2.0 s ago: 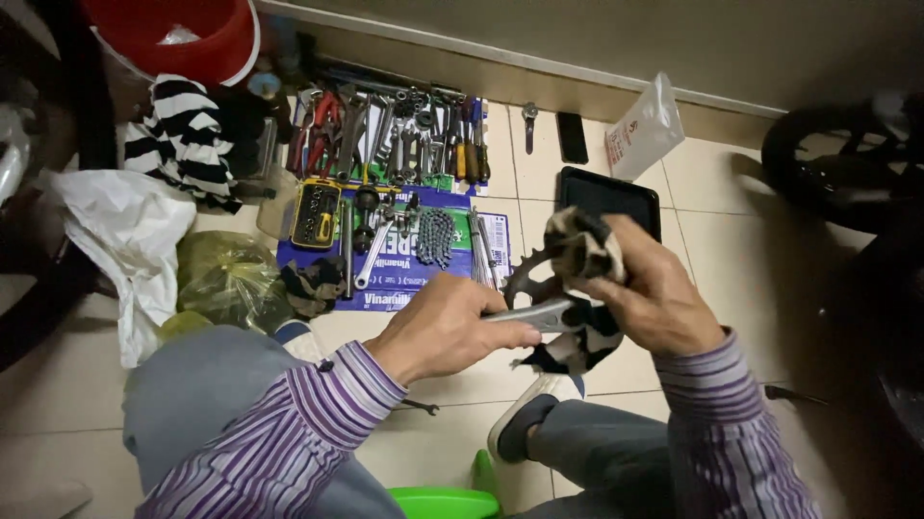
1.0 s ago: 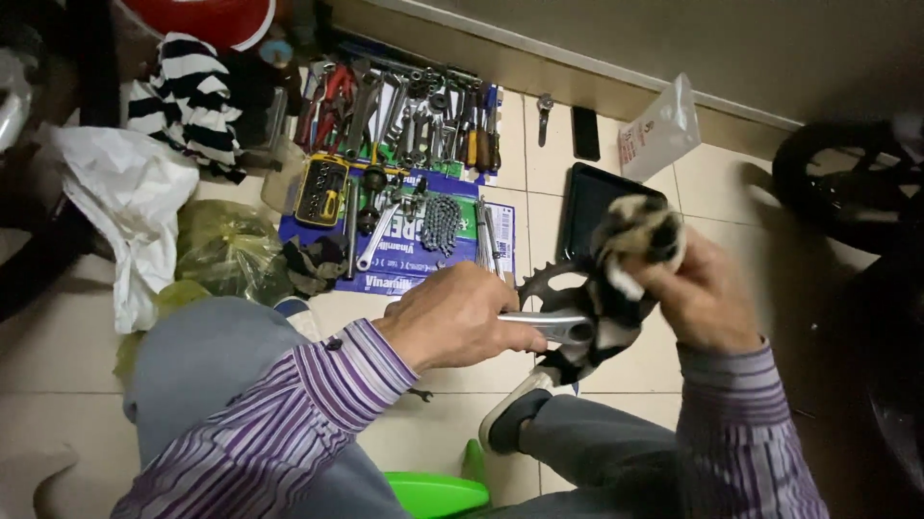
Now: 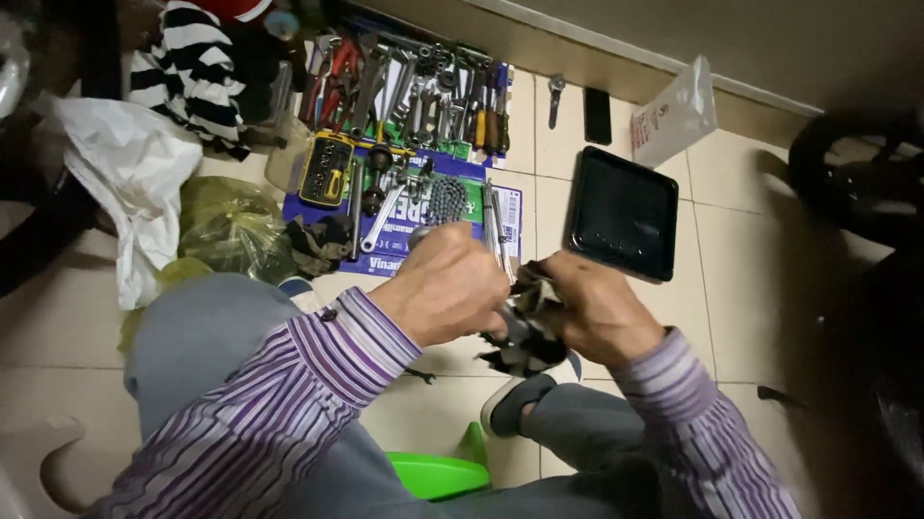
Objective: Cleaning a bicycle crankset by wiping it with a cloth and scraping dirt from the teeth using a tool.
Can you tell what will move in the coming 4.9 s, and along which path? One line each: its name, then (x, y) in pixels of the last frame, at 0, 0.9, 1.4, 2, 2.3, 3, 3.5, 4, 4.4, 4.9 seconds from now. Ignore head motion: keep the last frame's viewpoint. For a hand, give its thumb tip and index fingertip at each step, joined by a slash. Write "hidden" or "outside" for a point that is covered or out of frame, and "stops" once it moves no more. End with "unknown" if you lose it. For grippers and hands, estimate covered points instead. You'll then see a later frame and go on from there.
silver bicycle crankset: (505, 320) (514, 310) (572, 194) (575, 197) (583, 196) (573, 188) (595, 211) (592, 218) (596, 224) (566, 173)
black and beige striped rag: (531, 320) (549, 286) (671, 273) (596, 259) (586, 275) (655, 241) (650, 256) (653, 240) (719, 247) (625, 242)
left hand: (506, 331)/(481, 305) (509, 317)/(476, 285) (535, 221)/(499, 265) (550, 246)/(545, 277) (552, 245)/(543, 272) (542, 236)/(533, 265) (560, 253)/(547, 280) (556, 257)/(536, 290) (553, 260)/(535, 290) (590, 264)/(532, 264)
right hand: (535, 316)/(529, 279) (531, 265)/(536, 247) (712, 269)/(737, 222) (559, 233)/(570, 219) (563, 239)/(584, 214) (703, 213)/(690, 196) (655, 212)/(676, 201) (614, 230)/(638, 227) (738, 181)/(734, 185) (626, 226)/(626, 224)

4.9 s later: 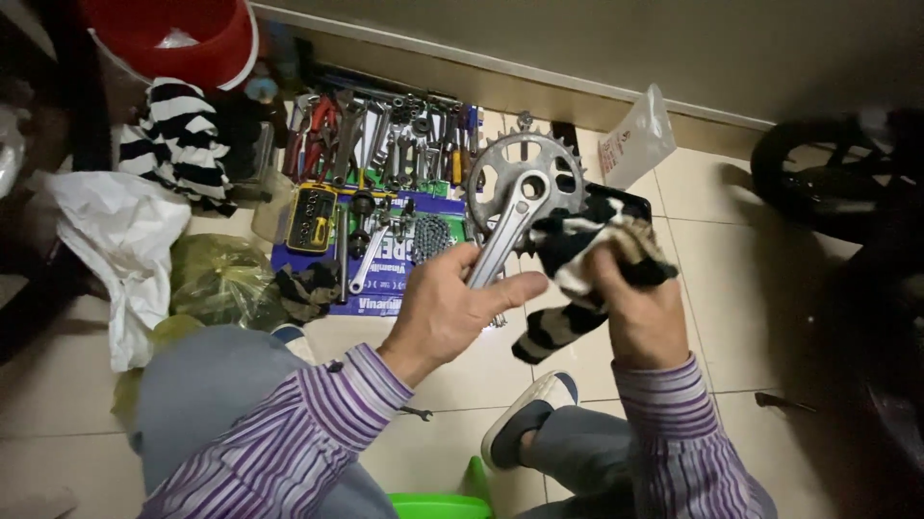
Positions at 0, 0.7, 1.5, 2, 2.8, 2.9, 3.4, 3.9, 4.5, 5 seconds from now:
silver bicycle crankset: (521, 205) (501, 181) (512, 200) (501, 181) (520, 205) (541, 223) (559, 270) (569, 269) (570, 280) (553, 308)
black and beige striped rag: (585, 262) (590, 264) (598, 265) (542, 299) (681, 224) (687, 210) (615, 237) (665, 230) (645, 246) (588, 262)
left hand: (550, 285)/(502, 290) (510, 278)/(504, 261) (556, 294)/(514, 256) (541, 274)/(507, 247) (519, 269)/(505, 272) (524, 288)/(516, 286) (523, 323)/(520, 313) (533, 326)/(529, 316) (529, 331)/(527, 323) (511, 343)/(504, 338)
right hand: (583, 247)/(583, 246) (637, 266)/(644, 229) (663, 251)/(634, 208) (593, 303)/(606, 242) (672, 233)/(710, 200) (644, 217)/(692, 175) (598, 233)/(629, 203) (698, 195)/(671, 195) (675, 208)/(661, 217) (564, 251)/(573, 223)

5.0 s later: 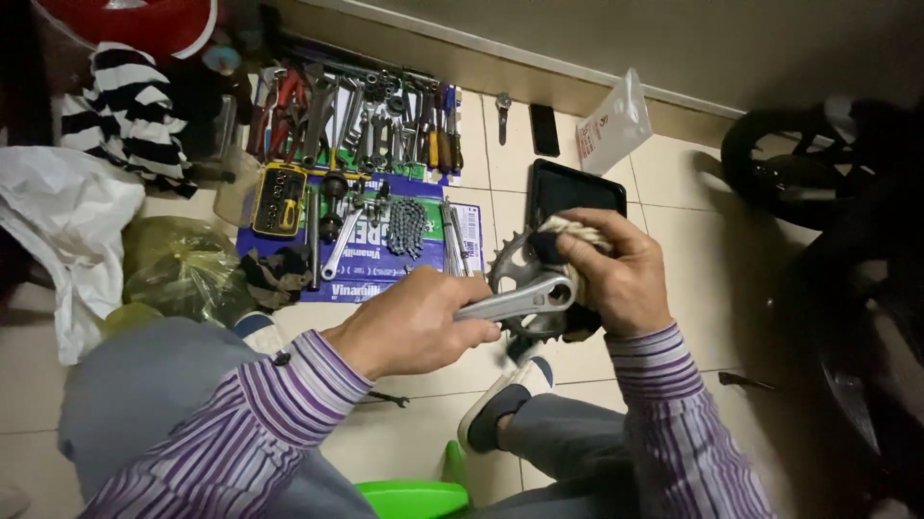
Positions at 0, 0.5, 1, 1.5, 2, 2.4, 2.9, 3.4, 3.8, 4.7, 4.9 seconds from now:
silver bicycle crankset: (534, 296) (524, 302) (534, 263) (540, 245) (538, 221) (529, 211) (523, 206) (532, 239) (539, 224) (532, 235) (531, 234)
black and beige striped rag: (569, 248) (565, 259) (626, 237) (605, 243) (583, 246) (573, 248) (626, 234) (576, 229) (643, 220) (575, 218) (571, 220)
left hand: (491, 332)/(483, 326) (476, 334)/(480, 324) (491, 313)/(489, 298) (502, 302)/(499, 292) (510, 282)/(503, 278) (510, 277)/(499, 265) (489, 251)/(482, 262) (502, 251)/(511, 285) (495, 251)/(509, 286) (497, 261)/(504, 303) (497, 260)/(503, 298)
right hand: (545, 237)/(554, 209) (557, 232)/(562, 208) (657, 195)/(660, 190) (634, 196)/(647, 190) (606, 203)/(628, 193) (584, 211)/(608, 194) (669, 202)/(693, 178) (588, 202)/(613, 167) (670, 184)/(686, 175) (573, 209)/(581, 197) (568, 219)/(575, 199)

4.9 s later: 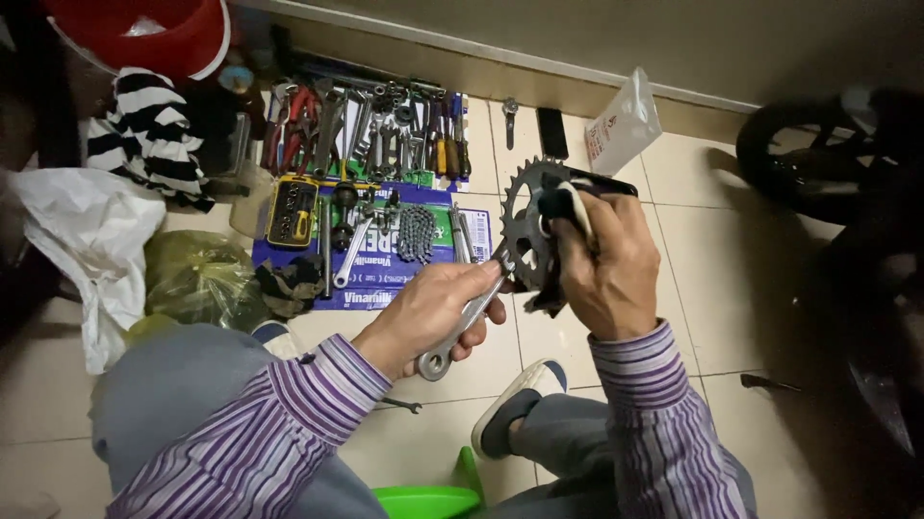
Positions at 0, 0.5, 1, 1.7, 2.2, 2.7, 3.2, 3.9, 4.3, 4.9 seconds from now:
silver bicycle crankset: (525, 239) (528, 248) (529, 255) (538, 247) (517, 216) (513, 210) (519, 183) (541, 220) (542, 221) (560, 239)
black and beige striped rag: (566, 223) (559, 252) (556, 256) (571, 258) (523, 260) (515, 261) (565, 280) (564, 289) (598, 230) (615, 239)
left hand: (492, 266)/(501, 303) (492, 275)/(499, 315) (498, 276)/(501, 325) (496, 279)/(498, 327) (480, 255)/(489, 296) (474, 255)/(486, 291) (477, 240)/(499, 268) (498, 269)/(512, 299) (507, 263)/(517, 300) (517, 281)/(523, 318)
right hand: (563, 223)/(569, 202) (573, 219)/(570, 207) (572, 217)/(574, 199) (596, 201)/(591, 186) (522, 259)/(513, 242) (520, 259)/(507, 242) (605, 233)/(578, 222) (566, 243)/(568, 211) (575, 233)/(601, 207) (596, 217)/(607, 188)

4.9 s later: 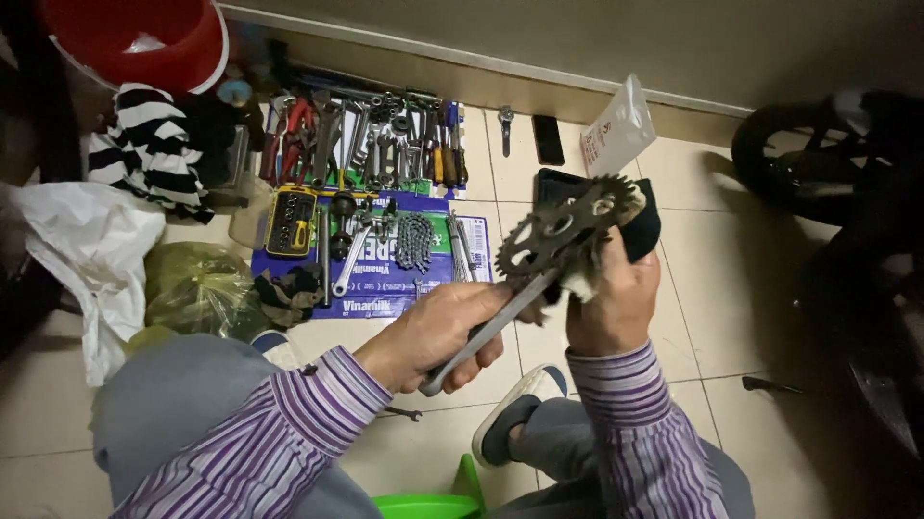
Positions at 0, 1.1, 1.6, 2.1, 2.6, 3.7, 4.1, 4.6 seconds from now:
silver bicycle crankset: (554, 242) (544, 260) (555, 253) (553, 234) (553, 240) (510, 253) (523, 253) (523, 261)
black and beige striped rag: (609, 242) (597, 248) (599, 261) (632, 224) (630, 231) (562, 228) (595, 232) (592, 235)
left hand: (512, 284)/(519, 321) (509, 291)/(514, 325) (504, 305)/(517, 301) (499, 285)/(523, 313) (499, 290)/(520, 323) (502, 294)/(488, 320) (506, 312)/(499, 315) (509, 313)/(501, 321)
right hand: (590, 220)/(600, 191) (578, 237)/(588, 212) (611, 233)/(601, 226) (597, 231)/(621, 204) (603, 224)/(633, 215) (518, 244)/(557, 201) (552, 235)/(563, 217) (555, 250)/(573, 210)

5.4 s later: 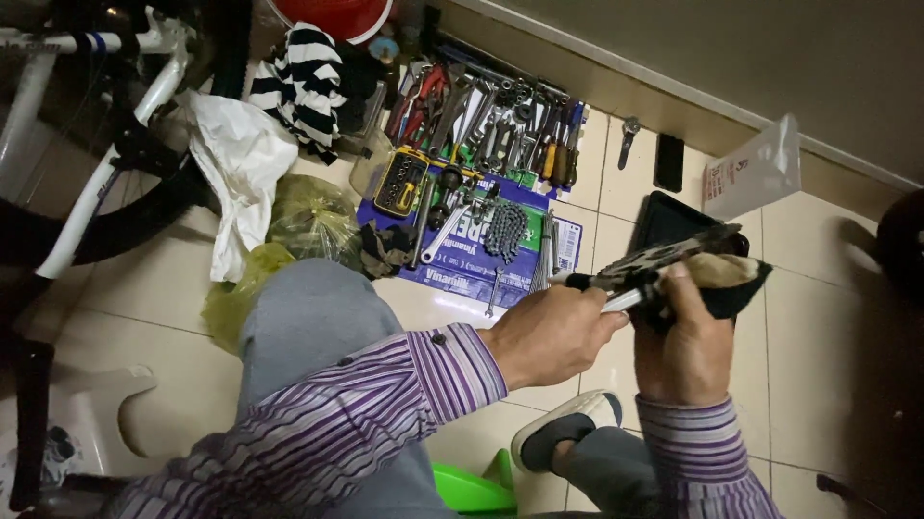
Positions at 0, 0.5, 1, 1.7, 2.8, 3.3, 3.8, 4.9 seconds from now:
silver bicycle crankset: (650, 272) (671, 272) (735, 232) (706, 198) (711, 233) (710, 192) (685, 195) (689, 198)
black and beige striped rag: (715, 285) (733, 290) (768, 279) (682, 291) (822, 246) (685, 292) (703, 264) (684, 288)
left hand: (630, 319)/(598, 320) (628, 333)/(615, 329) (665, 298)/(631, 270) (616, 227)/(637, 286) (635, 254)/(639, 302) (609, 221)/(626, 295) (615, 230)/(618, 316) (611, 228)/(610, 321)
right hand: (661, 262)/(682, 251) (677, 280)/(697, 264) (665, 251)/(705, 241) (635, 273)/(728, 237) (768, 247)/(815, 222) (645, 288)/(679, 253) (640, 276)/(669, 245) (613, 301)/(630, 255)

